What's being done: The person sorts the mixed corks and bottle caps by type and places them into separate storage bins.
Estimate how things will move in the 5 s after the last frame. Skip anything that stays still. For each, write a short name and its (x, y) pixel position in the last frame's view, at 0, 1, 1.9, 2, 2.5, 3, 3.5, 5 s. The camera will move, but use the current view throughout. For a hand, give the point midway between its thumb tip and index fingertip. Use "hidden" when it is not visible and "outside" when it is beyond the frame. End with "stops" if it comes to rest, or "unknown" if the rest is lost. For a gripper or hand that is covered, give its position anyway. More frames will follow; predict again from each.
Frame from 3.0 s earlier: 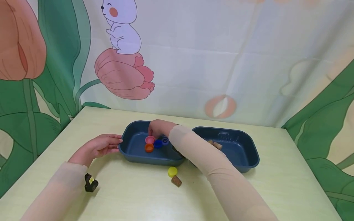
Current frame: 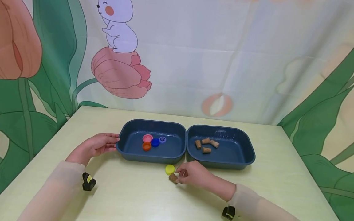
brown cork: (174, 179) (174, 178) (174, 178) (175, 177) (186, 177) (208, 165) (221, 148) (216, 151)
right hand: (173, 169) (172, 173) (173, 171) (174, 171) (183, 171) (203, 160) (214, 145) (208, 146)

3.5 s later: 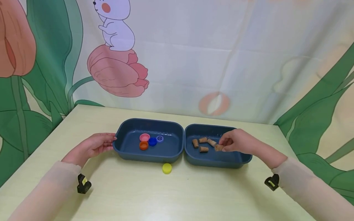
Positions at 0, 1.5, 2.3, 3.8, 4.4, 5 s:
right hand: (212, 144) (206, 145) (205, 144) (206, 154) (183, 164) (169, 167)

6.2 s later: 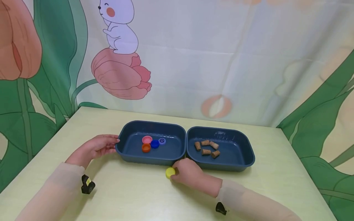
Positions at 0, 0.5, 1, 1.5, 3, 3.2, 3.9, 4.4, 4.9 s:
yellow bottle cap: (170, 173) (173, 173) (179, 163) (179, 144) (164, 136) (163, 137) (161, 142) (162, 143) (162, 146)
right hand: (170, 168) (171, 167) (177, 158) (178, 143) (163, 134) (162, 135) (160, 139) (161, 140) (161, 142)

